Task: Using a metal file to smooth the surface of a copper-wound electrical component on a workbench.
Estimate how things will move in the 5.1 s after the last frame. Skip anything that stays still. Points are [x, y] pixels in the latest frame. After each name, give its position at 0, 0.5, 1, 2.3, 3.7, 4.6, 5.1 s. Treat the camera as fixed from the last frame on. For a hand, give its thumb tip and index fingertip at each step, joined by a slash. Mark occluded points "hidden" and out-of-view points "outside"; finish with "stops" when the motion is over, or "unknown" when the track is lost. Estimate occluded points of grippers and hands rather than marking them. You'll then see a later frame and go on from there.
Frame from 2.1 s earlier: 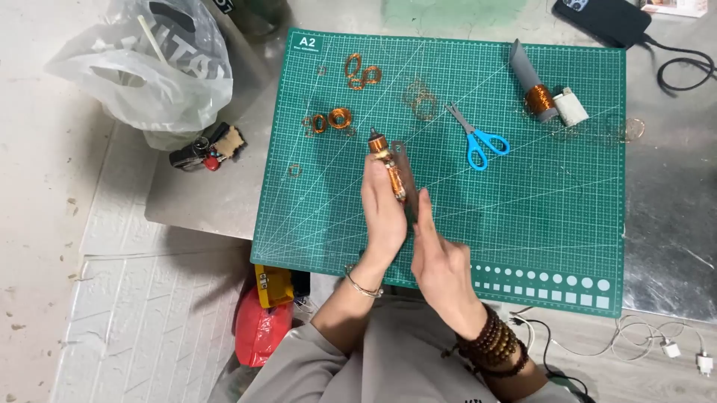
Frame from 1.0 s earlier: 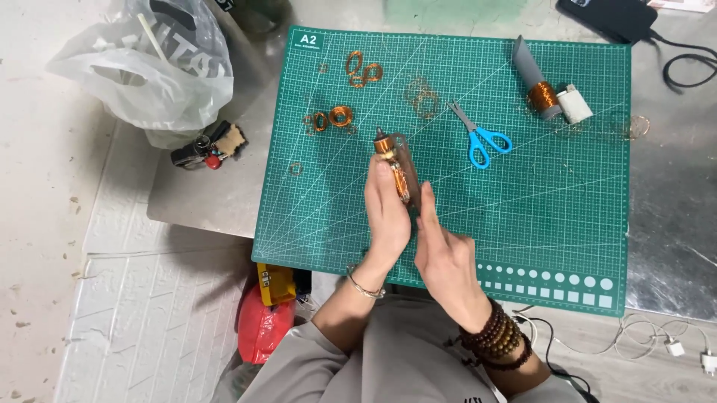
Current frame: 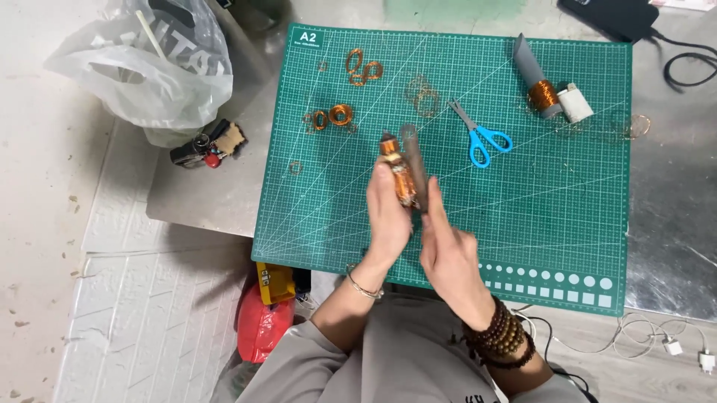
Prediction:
copper-wound motor armature: [400, 176] [405, 179] [405, 178] [400, 178] [403, 183] [418, 158] [422, 145]
long flat metal file: [421, 190] [425, 189] [424, 191] [422, 191] [420, 201] [456, 189] [466, 153]
left hand: [380, 168]/[410, 170] [384, 171]/[421, 170] [384, 163]/[425, 186] [376, 173]/[414, 165] [382, 177]/[422, 169] [397, 153]/[424, 143] [423, 161]/[428, 149]
right hand: [430, 224]/[432, 183] [436, 226]/[439, 187] [435, 229]/[436, 191] [435, 227]/[435, 188] [432, 225]/[430, 189] [428, 193]/[432, 184] [449, 162]/[450, 162]

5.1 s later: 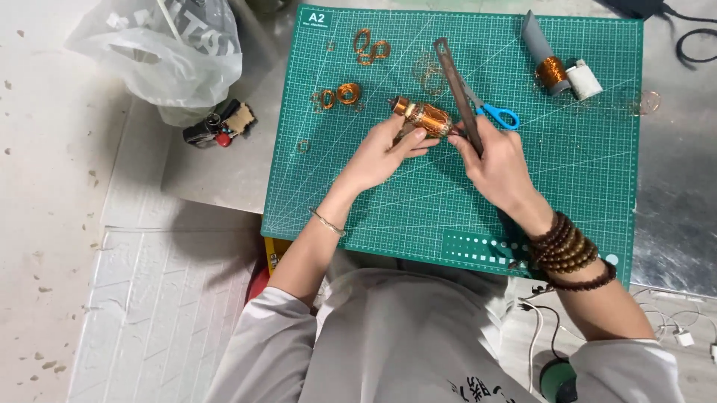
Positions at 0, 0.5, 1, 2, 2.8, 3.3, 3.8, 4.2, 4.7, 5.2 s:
copper-wound motor armature: [427, 118] [429, 124] [433, 124] [427, 126] [422, 133] stops
long flat metal file: [470, 125] [466, 122] [466, 123] [462, 125] [486, 113] [480, 134] [478, 132] [476, 135] [474, 134] [484, 138]
left hand: [428, 131]/[433, 122] [419, 125]/[420, 120] [422, 119]/[422, 120] [418, 130]/[421, 131] [409, 148]/[408, 119] [407, 145]/[412, 119] [408, 139]/[414, 117] [410, 143]/[411, 123] stops
right hand: [453, 135]/[455, 135] [459, 138]/[461, 140] [450, 133]/[460, 135] [447, 134]/[451, 134] [499, 124]/[468, 92] [470, 135]/[483, 138] [471, 136]/[477, 147] [486, 132]/[460, 127] [484, 131]/[455, 125] [479, 147]/[493, 148]

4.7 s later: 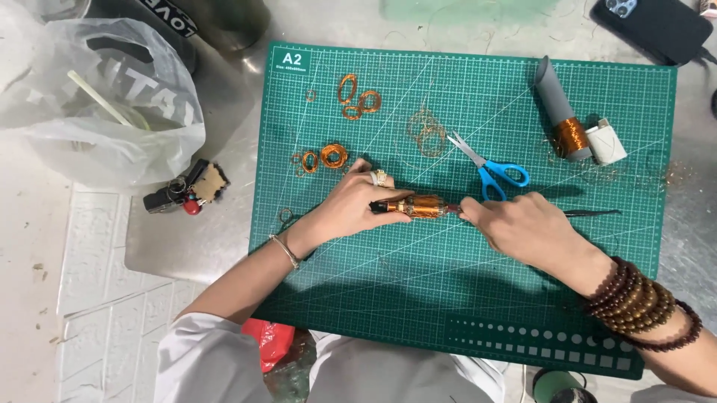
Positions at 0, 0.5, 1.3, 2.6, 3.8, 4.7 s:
long flat metal file: [482, 210] [494, 215] [497, 218] [479, 211] [501, 221] [532, 227]
right hand: [494, 209]/[460, 197] [488, 226]/[503, 229] [494, 228]/[506, 228] [491, 211]/[467, 205] [513, 218]/[510, 228] [535, 230]/[553, 239]

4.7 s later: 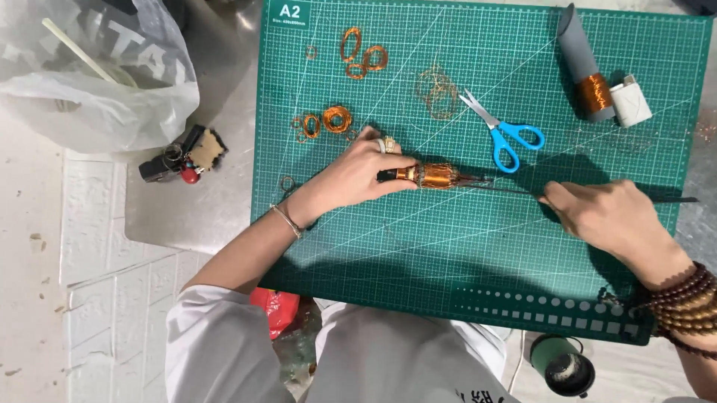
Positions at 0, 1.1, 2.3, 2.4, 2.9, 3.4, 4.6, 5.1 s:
long flat metal file: [547, 194] [520, 181] [514, 175] [517, 178] [517, 178] [518, 179] [504, 185] [501, 175]
left hand: [414, 190]/[417, 164] [413, 189]/[420, 162] [412, 187]/[417, 160] [414, 187]/[418, 161] [414, 186]/[418, 160] [413, 186]/[425, 156] [412, 174]/[414, 152] [416, 174]/[413, 158]
right hand: [550, 196]/[569, 205] [529, 183]/[533, 193] [522, 174]/[529, 186] [528, 176]/[532, 190] [508, 185]/[523, 185] [511, 183]/[513, 174] [516, 182]/[461, 167] [523, 176]/[468, 164]

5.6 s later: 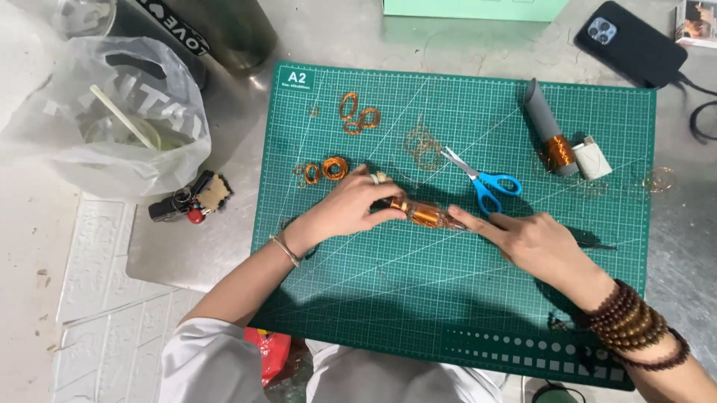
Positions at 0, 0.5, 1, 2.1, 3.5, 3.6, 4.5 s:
right hand: [514, 230]/[457, 212] [505, 233]/[454, 213] [503, 233]/[452, 213] [502, 235]/[448, 219] [486, 235]/[479, 228] [496, 236]/[479, 226] [507, 241]/[459, 224]

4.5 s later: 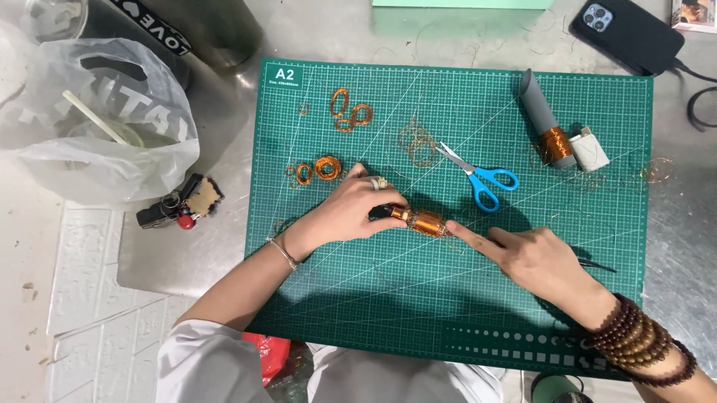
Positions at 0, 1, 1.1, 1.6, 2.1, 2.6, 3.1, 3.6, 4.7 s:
long flat metal file: [487, 235] [500, 246] [492, 244] [496, 243] [485, 239] [489, 240] [487, 240] [485, 236] [498, 249]
right hand: [505, 238]/[456, 222] [533, 246]/[472, 224] [524, 241]/[464, 220] [531, 242]/[469, 222] [525, 245]/[457, 216] [523, 248]/[462, 218] [525, 245]/[462, 221] [514, 238]/[459, 220] [527, 254]/[466, 228]

